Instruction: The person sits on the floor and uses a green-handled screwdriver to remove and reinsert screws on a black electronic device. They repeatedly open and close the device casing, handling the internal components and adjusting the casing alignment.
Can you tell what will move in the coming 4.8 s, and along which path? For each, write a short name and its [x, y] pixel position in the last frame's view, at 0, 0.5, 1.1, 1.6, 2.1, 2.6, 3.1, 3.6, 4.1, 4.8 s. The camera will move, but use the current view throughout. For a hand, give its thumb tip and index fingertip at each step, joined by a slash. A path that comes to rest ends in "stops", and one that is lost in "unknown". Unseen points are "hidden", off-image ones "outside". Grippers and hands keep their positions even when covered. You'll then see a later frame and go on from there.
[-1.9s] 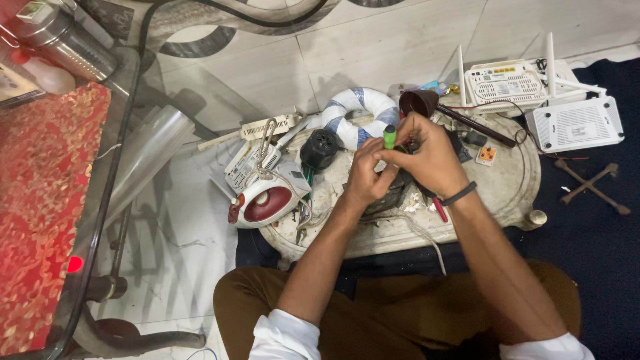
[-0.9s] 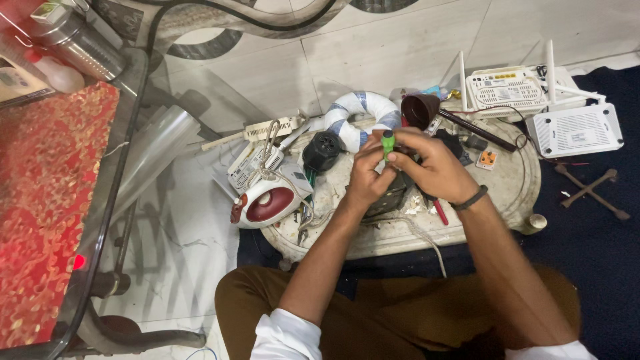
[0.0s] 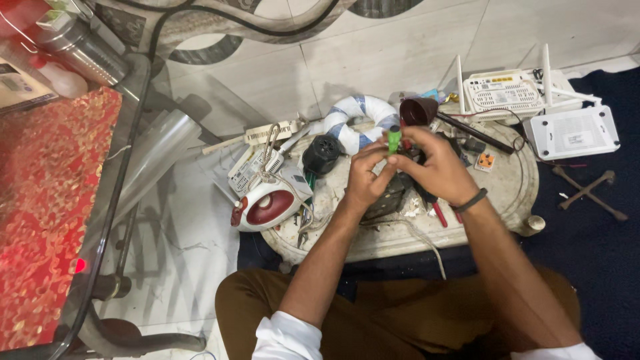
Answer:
green-handled screwdriver: [394, 141] [388, 143] [398, 145] [393, 142] [389, 141] [385, 143] [392, 139] [391, 142] [396, 135] [436, 165]
left hand: [393, 161]/[397, 152] [394, 165]/[390, 158] [402, 165]/[401, 154] [398, 161]/[395, 153] [394, 164]/[396, 150] [396, 158]/[399, 153] [394, 161]/[395, 153] [398, 162]/[399, 151] [388, 164]/[390, 145] [374, 153]/[388, 134]
right hand: [391, 161]/[392, 134] [392, 156]/[395, 139] [400, 156]/[387, 137] [390, 156]/[398, 137] [388, 157]/[390, 137] [388, 161]/[378, 137] [387, 155]/[391, 137] [391, 158]/[381, 151] [387, 151]/[393, 135] [417, 171]/[421, 166]

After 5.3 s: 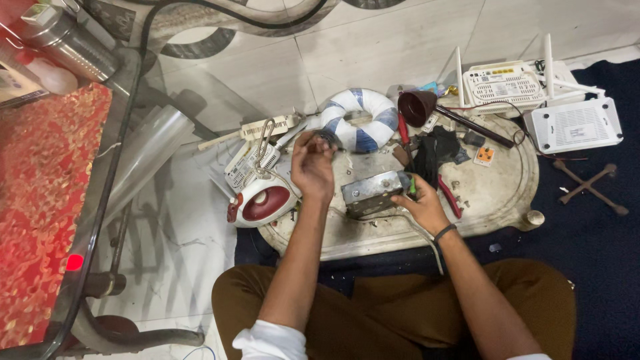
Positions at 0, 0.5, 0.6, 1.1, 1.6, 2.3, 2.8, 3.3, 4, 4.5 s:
green-handled screwdriver: [412, 186] [416, 190] [411, 188] [404, 188] [403, 181] [398, 182] [412, 179] [404, 179] [413, 189] [411, 196]
left hand: [308, 145]/[317, 132] [363, 204]/[354, 184] [359, 201]/[350, 183] [340, 184]/[340, 172] [349, 185]/[346, 174] [341, 182]/[342, 179] [344, 194]/[367, 185] [350, 195]/[360, 196] [362, 186]/[355, 174] [374, 205]/[363, 177]
right hand: [393, 199]/[397, 179] [394, 200]/[400, 180] [390, 202]/[397, 180] [391, 193]/[390, 191] [395, 189]/[394, 180] [392, 189]/[385, 185] [407, 184]/[398, 183] [399, 180]/[391, 190] [388, 202]/[393, 170] [393, 204]/[392, 177]

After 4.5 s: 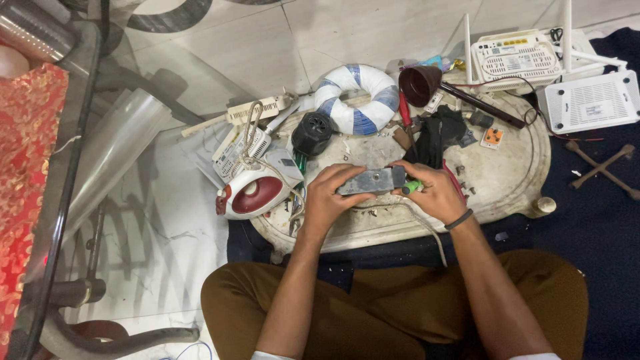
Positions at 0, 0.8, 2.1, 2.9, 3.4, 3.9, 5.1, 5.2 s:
green-handled screwdriver: [413, 186] [412, 190] [409, 186] [404, 186] [404, 184] [405, 180] [424, 203] [404, 209]
left hand: [373, 198]/[361, 167] [375, 198]/[366, 170] [375, 193]/[367, 165] [376, 192]/[367, 164] [373, 187]/[368, 164] [379, 164]/[398, 146] [372, 166]/[404, 150] [373, 166]/[404, 149]
right hand: [394, 194]/[392, 165] [403, 197]/[393, 166] [387, 193]/[392, 153] [387, 188]/[391, 154] [391, 187]/[394, 146] [396, 180]/[415, 146] [397, 191]/[402, 189] [385, 210]/[386, 205]

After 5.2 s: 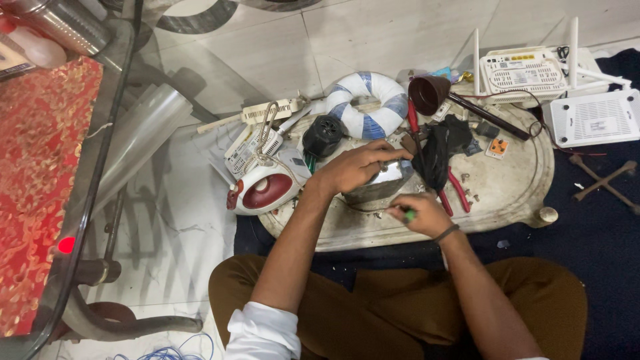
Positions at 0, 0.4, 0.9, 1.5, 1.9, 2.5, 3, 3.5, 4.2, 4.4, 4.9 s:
green-handled screwdriver: [409, 214] [398, 207] [380, 213] [381, 207] [395, 213] [418, 179] [395, 184] [409, 180] [402, 181] [398, 188] [407, 185]
black electronic device with metal casing: [378, 181] [379, 181] [379, 182] [379, 182] [378, 183] [376, 186] [370, 190] [370, 191] [370, 193] [367, 199] [372, 196]
left hand: [381, 168]/[411, 154] [379, 169]/[412, 155] [380, 169]/[412, 156] [379, 171]/[411, 156] [379, 172]/[410, 159] [384, 172]/[409, 161] [383, 177]/[400, 173] stops
right hand: [390, 214]/[391, 209] [391, 212]/[391, 205] [376, 218]/[377, 209] [378, 213]/[381, 203] [383, 224]/[380, 219] [400, 181]/[399, 170] [397, 187]/[391, 170] [394, 180]/[393, 171] [390, 183]/[387, 167] [394, 189]/[387, 172] [388, 184]/[390, 171]

